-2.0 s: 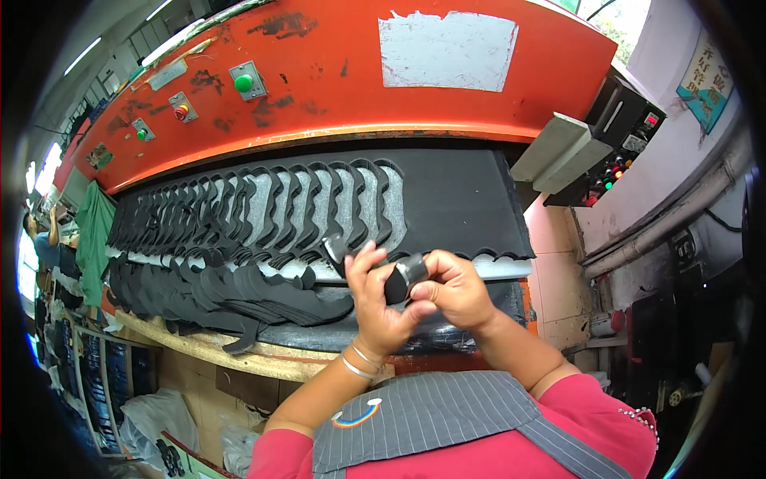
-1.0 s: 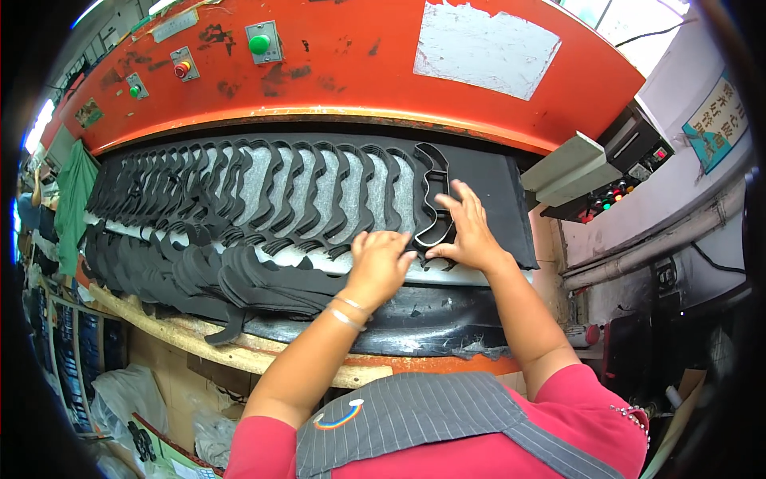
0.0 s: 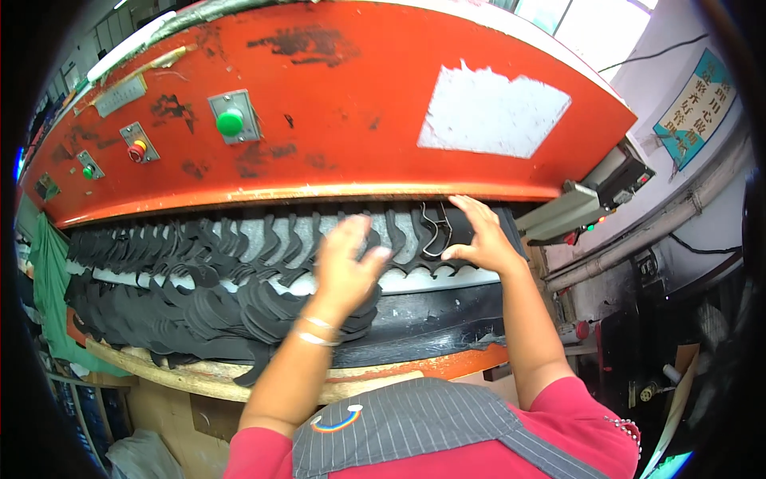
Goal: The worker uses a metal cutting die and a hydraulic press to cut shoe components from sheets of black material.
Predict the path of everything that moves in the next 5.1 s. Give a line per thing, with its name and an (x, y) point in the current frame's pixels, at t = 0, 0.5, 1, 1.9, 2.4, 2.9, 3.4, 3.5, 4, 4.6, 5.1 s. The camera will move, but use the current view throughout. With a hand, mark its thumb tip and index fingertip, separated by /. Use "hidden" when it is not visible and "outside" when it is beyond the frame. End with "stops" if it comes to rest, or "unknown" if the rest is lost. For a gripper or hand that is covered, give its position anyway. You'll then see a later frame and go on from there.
wavy metal cutting die: (433, 228) hidden hidden (435, 235) (478, 257) (465, 375) (500, 297) (486, 265) (460, 255) (456, 234) (448, 190)
stack of black cut pieces: hidden hidden hidden hidden (455, 247) (425, 353) (303, 340) (327, 340) (328, 345) hidden hidden
sliding cutting table with black sheet: (305, 269) (270, 230) (289, 235) (344, 281) (351, 317) (351, 317) (351, 317) (351, 317) (339, 300) (314, 281) (286, 233)
left hand: (383, 253)/(366, 222) (98, 171)/(81, 171) (273, 276)/(276, 265) (404, 322)/(400, 310) (420, 343)/(412, 309) (482, 382)/(466, 361) (267, 347)/(244, 335) (295, 342)/(252, 335) (436, 315)/(437, 294) (436, 298)/(423, 255) (121, 163)/(100, 168)
right hand: (443, 259)/(453, 199) (227, 144)/(240, 125) (338, 314)/(342, 285) (429, 274)/(430, 262) (501, 260)/(496, 256) (473, 380)/(472, 376) (493, 326)/(495, 317) (473, 302)/(476, 297) (445, 308)/(460, 258) (451, 284)/(465, 228) (227, 170)/(244, 131)

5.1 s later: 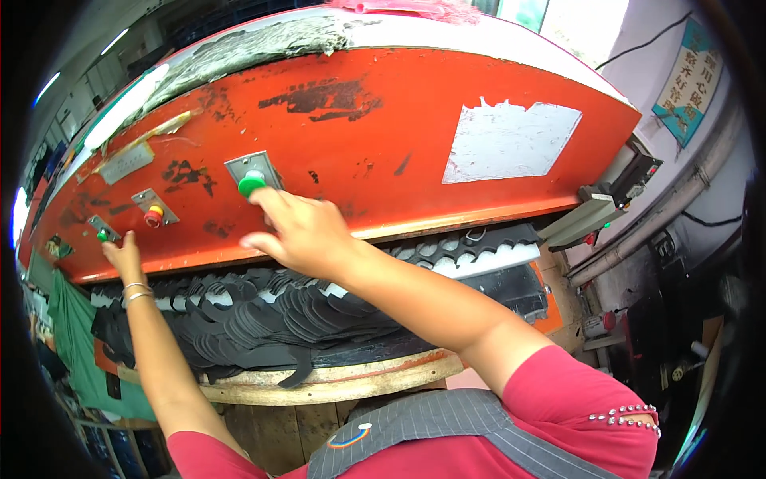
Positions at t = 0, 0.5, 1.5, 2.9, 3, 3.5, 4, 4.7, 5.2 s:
wavy metal cutting die: (476, 234) (488, 251) (508, 282) (591, 406) (609, 385) (543, 281) (537, 282) (526, 276) (520, 291)
stack of black cut pieces: hidden hidden hidden (459, 326) (412, 318) (430, 309) (403, 340) (340, 352) (367, 362)
single black cut piece: hidden hidden hidden (508, 335) (508, 335) (488, 267) (428, 337) (360, 336) (363, 331)
sliding cutting table with black sheet: (323, 299) (335, 292) (371, 319) (364, 319) (364, 319) (364, 319) (364, 319) (364, 319) (367, 324)
left hand: (127, 230)/(106, 236) (250, 315)/(250, 313) (457, 352)/(447, 344) (411, 337)/(436, 343) (344, 338)/(367, 342) (458, 262)/(439, 267) (400, 345)/(391, 347) (308, 374)/(286, 374) (477, 317)/(478, 297)
right hand: (250, 244)/(259, 201) (361, 344)/(365, 323) (471, 291)/(472, 283) (588, 361)/(578, 350) (618, 355)/(612, 345) (496, 298)/(499, 288) (492, 298)/(496, 290) (487, 292)/(502, 273) (487, 307)/(504, 289)

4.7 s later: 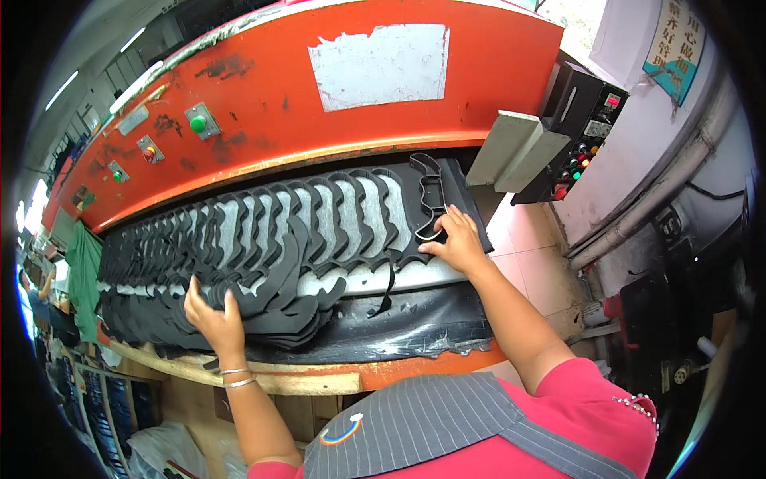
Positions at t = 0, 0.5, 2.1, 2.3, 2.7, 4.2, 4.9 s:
wavy metal cutting die: (427, 196) (414, 203) hidden hidden hidden (416, 207) (438, 181)
stack of black cut pieces: (269, 299) (286, 306) hidden hidden hidden hidden hidden
sliding cutting table with black sheet: (293, 263) (295, 272) (242, 206) (250, 224) (269, 234) (304, 267) (304, 267)
left hand: (220, 293)/(197, 280) (409, 272)/(408, 248) (140, 206)/(139, 199) (239, 274)/(242, 263) (305, 287)/(303, 283) (414, 275)/(413, 271) (405, 274)/(401, 274)
right hand: (423, 247)/(439, 226) (420, 261)/(440, 241) (218, 185)/(228, 174) (277, 286)/(291, 272) (323, 299)/(319, 282) (428, 272)/(427, 268) (478, 202)/(475, 204)

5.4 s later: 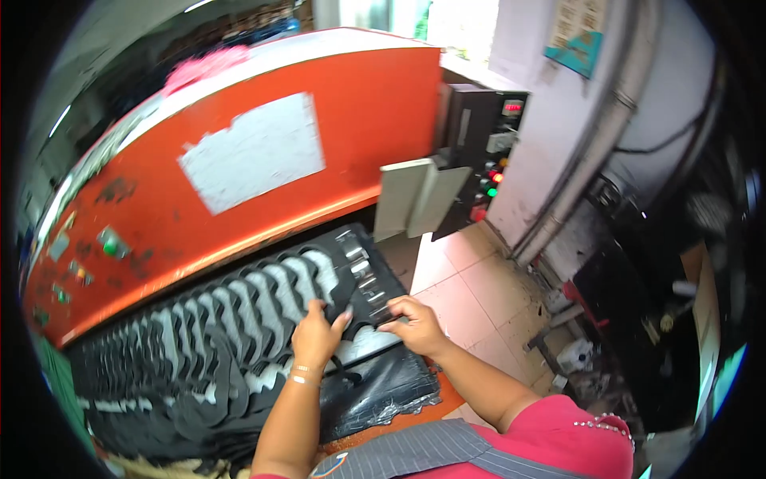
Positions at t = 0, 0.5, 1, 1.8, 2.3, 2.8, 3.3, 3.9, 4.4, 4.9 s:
wavy metal cutting die: (363, 278) (376, 291) (322, 384) (353, 267) (350, 265) (353, 260) stops
single black cut piece: (340, 293) (335, 340) hidden hidden hidden hidden hidden hidden hidden hidden
stack of black cut pieces: (346, 305) (344, 348) (343, 399) (244, 393) (262, 419) (245, 384) (245, 384) hidden hidden hidden
sliding cutting table with black sheet: (245, 359) (245, 359) (245, 359) (245, 359) (245, 359) (235, 349) (171, 348) (171, 348) (213, 349) (233, 364)
left hand: (345, 315)/(323, 310) (310, 376)/(315, 371) (371, 411)/(341, 386) (218, 410)/(213, 415) (210, 432)/(213, 433) (228, 425)/(218, 421) (105, 336)/(97, 331) (96, 350)/(100, 348) (286, 406)/(276, 387) (309, 432)/(293, 431)
right hand: (381, 329)/(390, 317) (396, 333)/(403, 326) (368, 408)/(366, 401) (376, 312)/(379, 303) (365, 322)/(363, 267) (366, 310)/(360, 257) (205, 330)/(197, 292) (137, 334)/(138, 318) (197, 378)/(204, 367) (366, 296)/(367, 289)

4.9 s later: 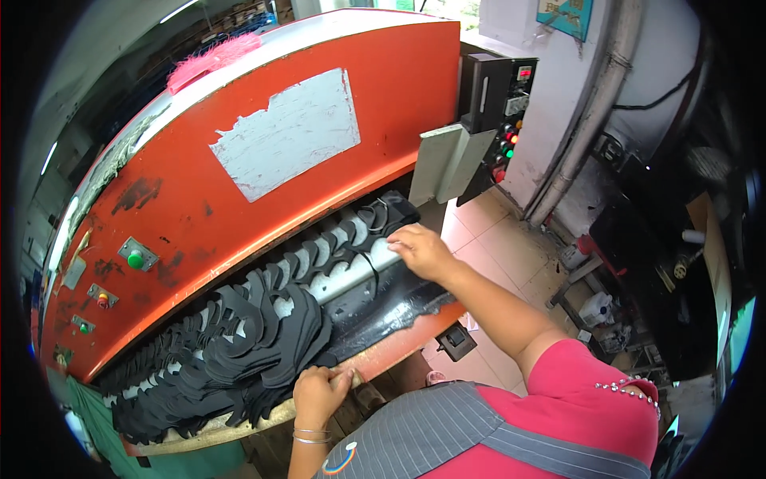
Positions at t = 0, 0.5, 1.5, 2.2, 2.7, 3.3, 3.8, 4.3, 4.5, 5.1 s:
wavy metal cutting die: (376, 218) (387, 244) (403, 234) hidden hidden hidden hidden (388, 217) stops
green and yellow hammer: (56, 229) (56, 229) (56, 229) (56, 229) (56, 229) (55, 208) (62, 347) (598, 393) (456, 297) (443, 267)
sliding cutting table with black sheet: (275, 323) (231, 336) stops
left hand: (348, 377)/(333, 379) (409, 292)/(407, 283) (425, 290)/(423, 283) (189, 430)/(180, 425) (197, 441)/(184, 427) (195, 440)/(185, 426) (183, 426)/(174, 420) (316, 415)/(310, 409) (347, 403)/(342, 400) (353, 404)/(345, 401)
right hand: (391, 248)/(391, 241) (418, 293)/(414, 285) (431, 284)/(436, 276) (99, 331)/(78, 314) (43, 220)/(47, 196) (58, 183)/(58, 180) (73, 321)/(73, 288) (518, 323)/(538, 328) (474, 337)/(480, 330) (455, 309)/(457, 293)

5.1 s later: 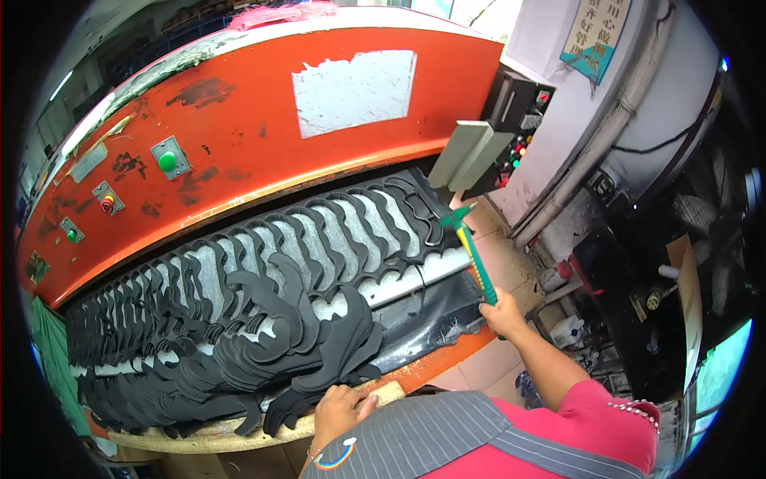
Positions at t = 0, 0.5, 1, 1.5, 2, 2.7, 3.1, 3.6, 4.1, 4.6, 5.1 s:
wavy metal cutting die: (415, 213) (411, 208) (407, 202) (406, 212) (420, 194) (487, 262) (407, 345) (480, 340) (396, 229) (381, 258) (365, 288)
green and yellow hammer: (475, 261) (375, 19) (337, 21) stops
stack of black cut pieces: hidden hidden hidden hidden hidden (481, 275) (389, 359) (393, 360) (226, 465) outside outside
loose black cut pieces: hidden hidden hidden hidden hidden hidden (273, 309) (273, 309) (273, 309) (259, 307) (253, 258)
left hand: (374, 401)/(364, 398) (383, 391)/(375, 385) (385, 352)/(377, 355) (427, 276)/(419, 249) (426, 279)/(416, 251) (501, 302)/(473, 252) (410, 359)/(378, 334) (360, 355)/(346, 331) outside outside outside
right hand: (480, 305)/(481, 291) (398, 26)/(381, 27) (434, 229)/(434, 223) (434, 246)/(430, 240) (437, 193)/(440, 193) (499, 240)/(492, 241) (409, 360)/(400, 343) (473, 311)/(460, 305) (386, 269)/(392, 258) (304, 302)/(266, 316) (281, 261)/(266, 241)

